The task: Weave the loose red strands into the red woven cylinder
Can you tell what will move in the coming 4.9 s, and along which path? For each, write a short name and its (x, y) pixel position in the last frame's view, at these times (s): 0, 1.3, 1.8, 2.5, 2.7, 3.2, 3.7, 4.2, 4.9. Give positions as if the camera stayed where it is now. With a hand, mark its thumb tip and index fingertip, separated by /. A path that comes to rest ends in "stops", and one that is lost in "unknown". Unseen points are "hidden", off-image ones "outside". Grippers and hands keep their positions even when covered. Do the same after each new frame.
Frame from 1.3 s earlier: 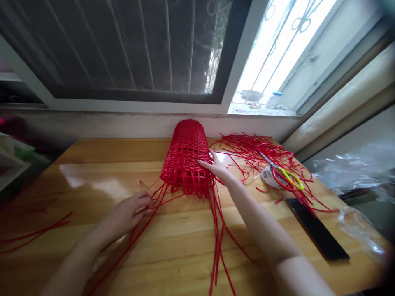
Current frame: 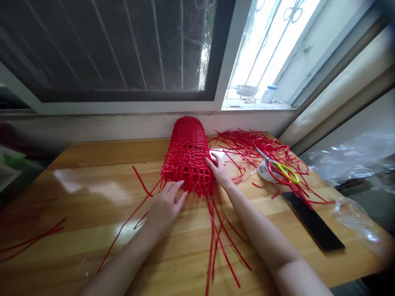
left hand: (185, 194)/(184, 184) (178, 188)/(176, 195) (178, 189)/(174, 195) (178, 189)/(174, 195) (178, 189)/(173, 195) (177, 189)/(172, 195) (177, 189)/(173, 196) (172, 195)/(172, 197) (175, 193)/(174, 196)
right hand: (207, 159)/(209, 152) (182, 203)/(185, 199) (185, 200)/(183, 198) (186, 201)/(191, 208) (189, 202)/(195, 208) (187, 205)/(190, 210) (187, 199)/(190, 205) (191, 191)/(194, 195) (191, 195)/(194, 200)

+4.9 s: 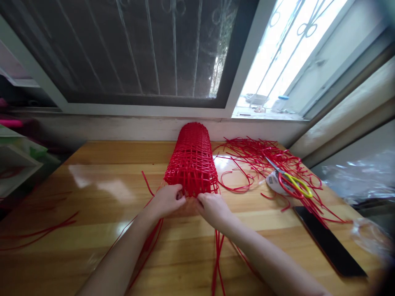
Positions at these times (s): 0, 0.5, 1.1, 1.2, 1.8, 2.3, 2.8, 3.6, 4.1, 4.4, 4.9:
red woven cylinder basket: (193, 159) (193, 158) (189, 161) (188, 162) (188, 162) (189, 163) (197, 160) (208, 157) (210, 156) stops
left hand: (183, 197)/(181, 200) (179, 197)/(175, 201) (148, 192)/(145, 196) (146, 191)/(143, 195) (151, 193)/(149, 185) (174, 192)/(170, 160) (193, 171)/(202, 137) (213, 170)/(224, 144) (184, 183)/(184, 180) (204, 185)/(201, 180) (209, 175)/(211, 172)
right hand: (198, 200)/(200, 205) (188, 199)/(194, 203) (207, 169)/(212, 159) (206, 170)/(211, 161) (206, 170)/(210, 163) (202, 171)/(208, 159) (211, 171)/(202, 173) (210, 175)/(210, 174) (215, 173)/(218, 174) (215, 173)/(218, 173) (220, 170)/(222, 169)

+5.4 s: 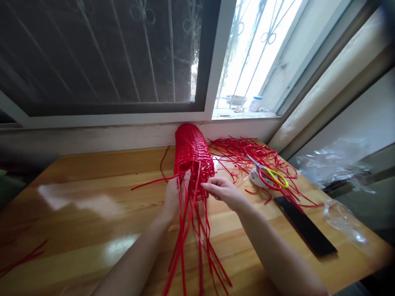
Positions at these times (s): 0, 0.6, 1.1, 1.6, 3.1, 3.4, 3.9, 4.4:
left hand: (191, 173)/(194, 182) (194, 177)/(196, 174) (195, 176)/(196, 173) (194, 181)/(196, 176) (195, 178)/(196, 173) (196, 193)/(199, 179) (165, 171)/(168, 171) (199, 180)/(196, 160)
right hand: (201, 183)/(212, 192) (197, 188)/(203, 196) (196, 184)/(197, 191) (202, 179)/(200, 177) (203, 162)/(205, 157) (204, 169)/(204, 166) (209, 169)/(203, 165) (212, 169)/(208, 163)

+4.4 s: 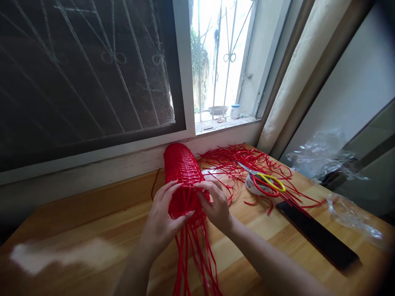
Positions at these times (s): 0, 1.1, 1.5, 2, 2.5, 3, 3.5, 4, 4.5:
left hand: (190, 209)/(183, 185) (181, 199)/(180, 191) (177, 198)/(179, 191) (177, 198)/(178, 190) (169, 207)/(169, 219) (188, 232)/(186, 246) (184, 241)/(187, 242) (177, 220)/(179, 220) (186, 219)/(187, 217)
right hand: (201, 192)/(195, 187) (202, 191)/(195, 190) (200, 196)/(191, 189) (198, 194)/(194, 184) (189, 217)/(196, 224) (196, 215)/(200, 220) (197, 226)/(200, 229) (195, 228)/(189, 229) (197, 231)/(193, 232)

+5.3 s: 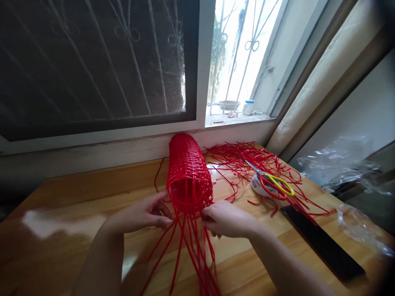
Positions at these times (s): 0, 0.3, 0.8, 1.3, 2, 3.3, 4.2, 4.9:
left hand: (172, 223)/(178, 198) (169, 203)/(168, 201) (178, 202)/(181, 192) (172, 201)/(171, 202) (169, 199)/(176, 193) (162, 223)/(165, 233) (169, 221)/(172, 232) (185, 207)/(183, 212)
right hand: (205, 222)/(209, 230) (207, 208)/(215, 214) (200, 196)/(210, 207) (206, 185)/(207, 201) (206, 195)/(197, 214) (192, 228)/(197, 234) (199, 234)/(199, 230) (205, 194)/(202, 195)

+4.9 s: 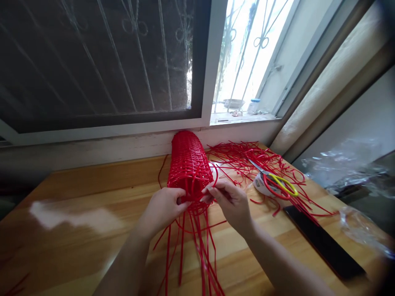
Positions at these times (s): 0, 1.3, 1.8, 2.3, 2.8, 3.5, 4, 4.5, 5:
left hand: (190, 203)/(187, 208) (186, 198)/(184, 202) (189, 199)/(184, 203) (187, 199)/(184, 200) (188, 198)/(186, 201) (189, 201)/(190, 202) (192, 197)/(191, 201) (192, 198)/(187, 205) (190, 197)/(189, 202)
right hand: (211, 190)/(208, 192) (194, 176)/(190, 175) (194, 175)/(192, 176) (194, 175)/(193, 176) (195, 175)/(193, 177) (196, 180)/(191, 179) (197, 192)/(193, 190) (195, 206)/(193, 207) (206, 248)/(210, 253)

